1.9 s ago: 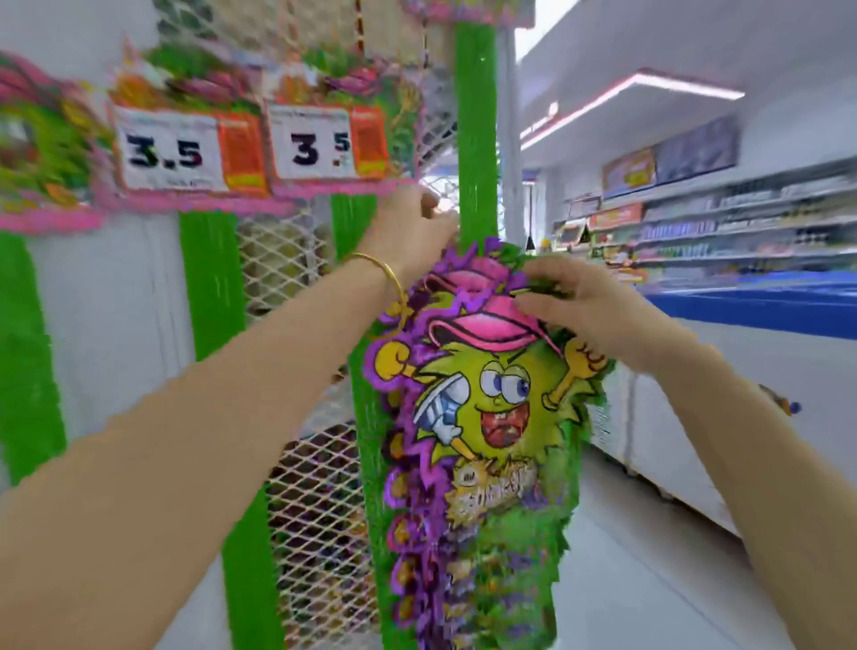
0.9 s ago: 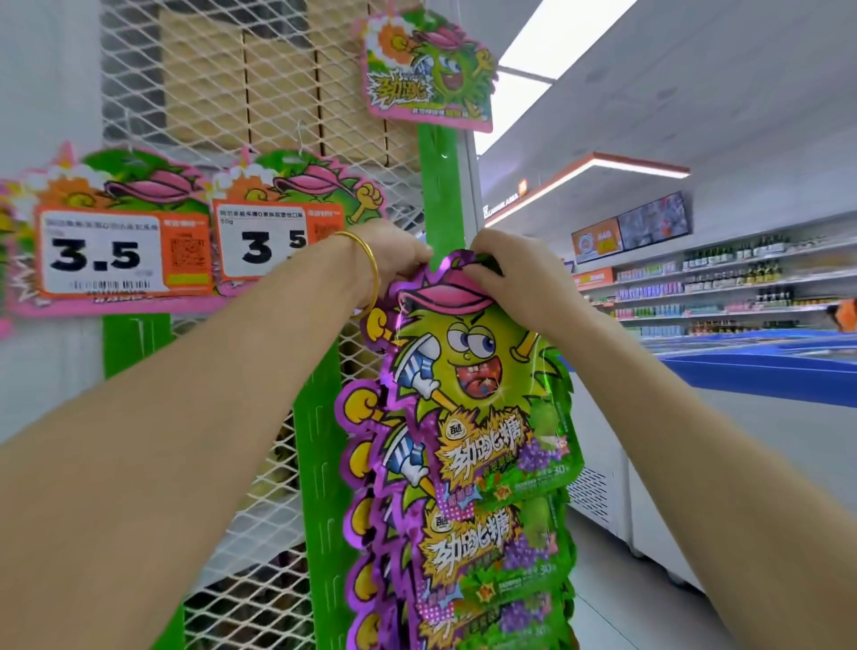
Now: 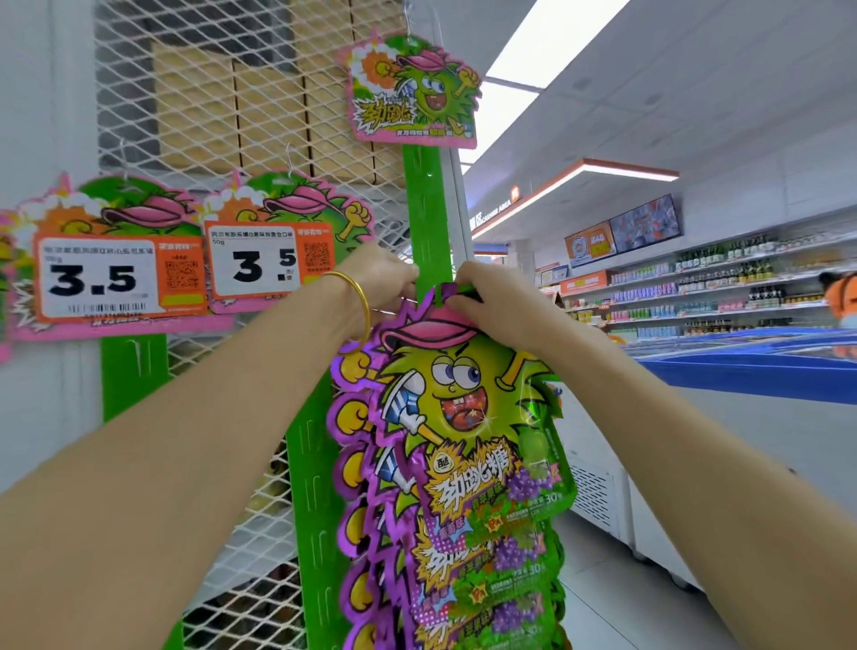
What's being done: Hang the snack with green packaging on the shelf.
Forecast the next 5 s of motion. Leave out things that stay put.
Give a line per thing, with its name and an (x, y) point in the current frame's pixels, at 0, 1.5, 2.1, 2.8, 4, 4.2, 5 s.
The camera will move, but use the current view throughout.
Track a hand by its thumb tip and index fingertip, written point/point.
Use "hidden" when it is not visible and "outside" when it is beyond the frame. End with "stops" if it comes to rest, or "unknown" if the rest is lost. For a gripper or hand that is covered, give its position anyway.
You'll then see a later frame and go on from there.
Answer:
green cartoon candy packet: (466, 415) hidden hidden (470, 488) stops
green cartoon candy packet: hidden outside outside outside (461, 335) (459, 345) (449, 354)
left hand: (414, 274)/(419, 287) outside outside outside (420, 217)/(418, 226) (416, 215)/(414, 223) (411, 327)/(415, 295)
right hand: (445, 290)/(453, 284) outside outside outside (445, 219)/(455, 217) (449, 228)/(458, 227) (464, 326)/(475, 294)

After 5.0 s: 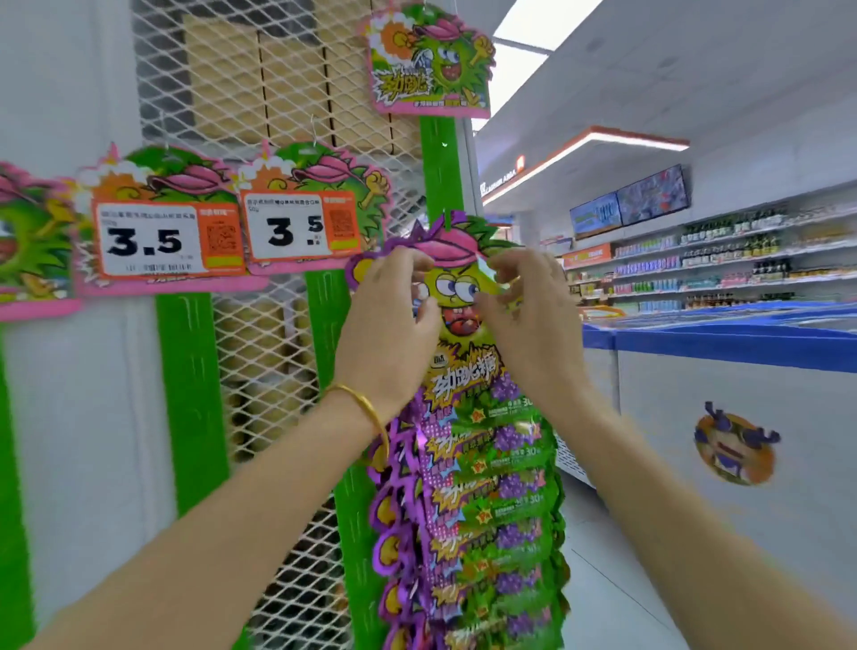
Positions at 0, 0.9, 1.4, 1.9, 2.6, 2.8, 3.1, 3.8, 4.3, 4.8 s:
green cartoon candy packet: (458, 319) hidden hidden (478, 421) stops
green cartoon candy packet: hidden outside outside outside (486, 316) (474, 265) (460, 239) (469, 264) (464, 282) (466, 271)
left hand: (430, 287)/(434, 259) outside outside outside (425, 147)/(428, 153) (428, 123)/(436, 144) (439, 114)/(426, 127) (427, 137)/(428, 151) (421, 181)/(418, 153) (424, 293)/(421, 259)
right hand: (477, 287)/(488, 259) outside outside outside (489, 217)/(492, 203) (472, 164)/(482, 157) (456, 136)/(470, 133) (448, 165)/(467, 160) (452, 187)/(470, 182) (512, 270)/(519, 244)

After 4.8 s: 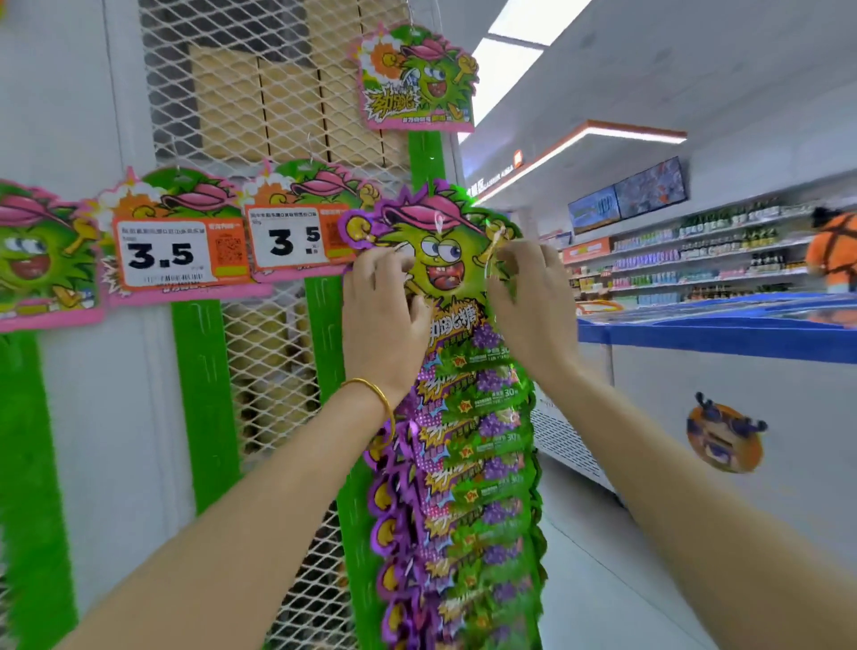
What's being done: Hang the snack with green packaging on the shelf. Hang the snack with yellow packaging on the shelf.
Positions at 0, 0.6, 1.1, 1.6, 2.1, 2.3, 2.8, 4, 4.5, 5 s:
left hand: (413, 297)/(410, 266) outside outside outside outside outside outside outside outside outside
right hand: (493, 274)/(499, 250) outside outside outside outside outside outside outside outside outside

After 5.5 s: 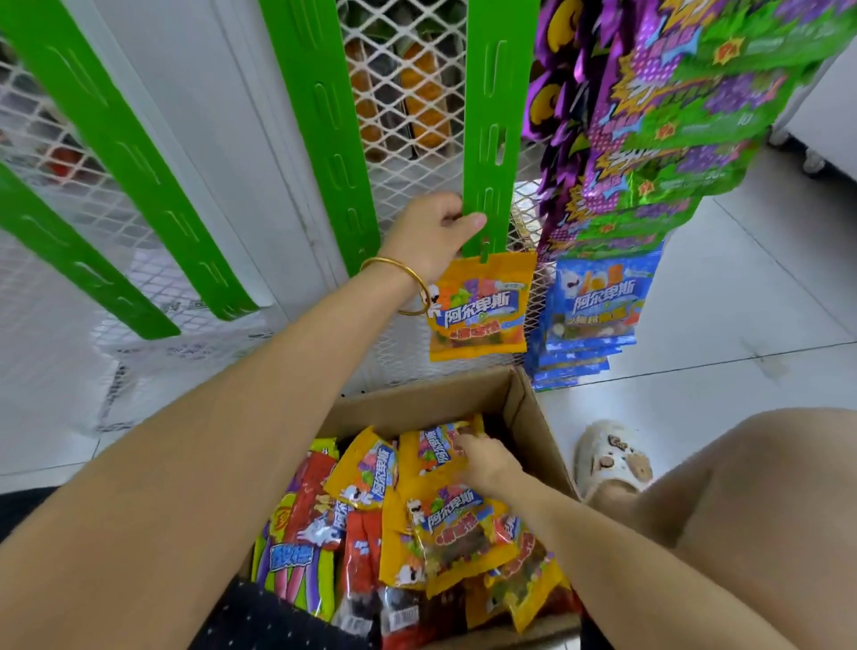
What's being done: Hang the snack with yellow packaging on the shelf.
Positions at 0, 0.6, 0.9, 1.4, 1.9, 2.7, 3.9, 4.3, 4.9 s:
yellow gummy candy packet: (439, 449) (438, 449) (444, 464) (500, 296) (502, 277) (487, 272) (480, 315) stops
yellow gummy candy packet: (458, 525) (458, 525) (458, 525) (458, 525) (458, 525) (458, 525) (504, 337) (516, 240) (503, 229)
left hand: (480, 214)/(466, 234) (477, 221)/(462, 244) (491, 216)/(496, 199) (514, 171)/(472, 201) (524, 164)/(490, 201) (477, 226)/(468, 179) (471, 260)/(476, 247) (514, 92)/(489, 120) (517, 86)/(476, 125)
right hand: (456, 469)/(457, 437) (458, 473)/(463, 463) (468, 430)/(457, 427) (528, 231)/(539, 242) (522, 195)/(540, 204) (475, 392)/(485, 383) (516, 274)/(522, 274) (530, 157)/(528, 166) (528, 127)/(539, 150)

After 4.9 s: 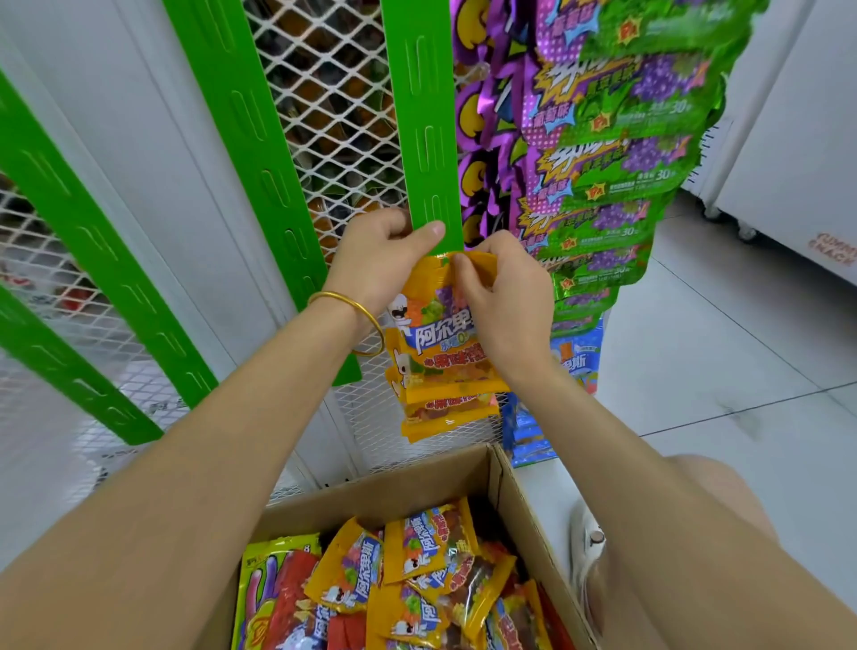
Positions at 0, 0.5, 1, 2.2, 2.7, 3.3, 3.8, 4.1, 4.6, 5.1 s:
yellow gummy candy packet: (449, 327) (445, 337) (451, 374) stops
yellow gummy candy packet: (428, 539) (428, 539) (416, 542) (390, 521) (445, 363) (448, 263) (437, 297) (437, 299) (418, 300) (418, 300)
left hand: (445, 220)/(414, 251) (428, 246)/(422, 246) (346, 443)/(346, 411) (384, 484)/(387, 484) (421, 216)/(408, 198) (434, 152)/(421, 190) (423, 181)/(410, 215) (412, 209)/(415, 215) (372, 359)/(358, 311) (394, 336)/(405, 339)
right hand: (458, 248)/(470, 263) (466, 293)/(485, 277) (441, 521)/(458, 510) (463, 478)/(467, 433) (465, 301)/(472, 307) (448, 169)/(464, 187) (446, 219)/(463, 228) (473, 253)/(476, 215) (470, 398)/(473, 383) (484, 397)/(494, 370)

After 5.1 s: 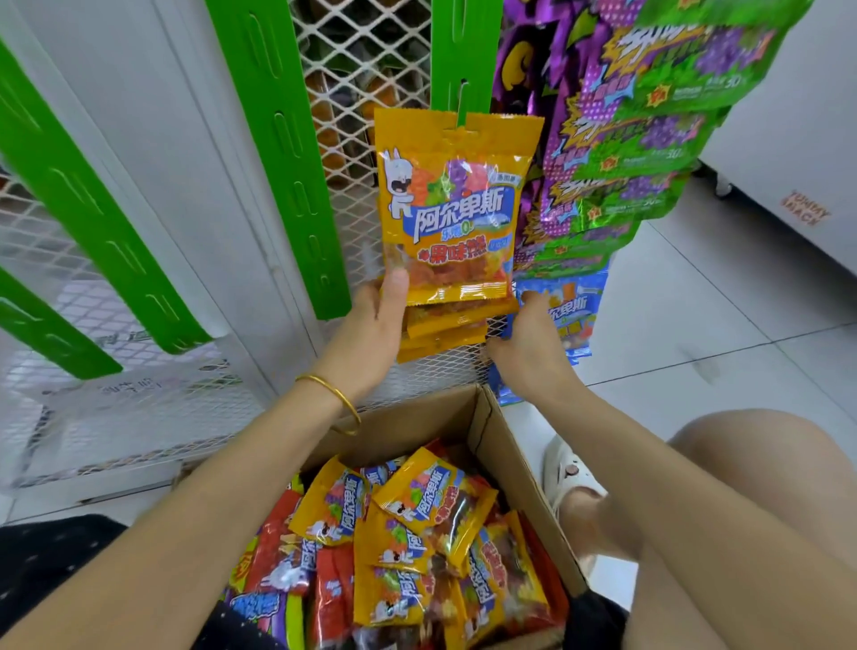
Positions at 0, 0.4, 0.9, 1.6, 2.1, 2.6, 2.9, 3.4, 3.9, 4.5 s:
yellow gummy candy packet: (434, 503) (434, 503) (435, 499) (417, 480) (426, 426) (510, 240) (487, 142) (472, 136) (459, 179) (473, 152)
left hand: (405, 262)/(409, 270) (414, 274)/(416, 254) (379, 389)/(355, 350) (377, 404)/(366, 382) (417, 404)/(417, 412) outside outside outside outside (360, 379)/(367, 339)
right hand: (488, 337)/(501, 309) (481, 347)/(482, 319) (439, 474)/(447, 446) (431, 457)/(442, 455) (453, 396)/(445, 378) (545, 119)/(553, 116) outside outside (505, 26)/(513, 15) (411, 429)/(417, 414)

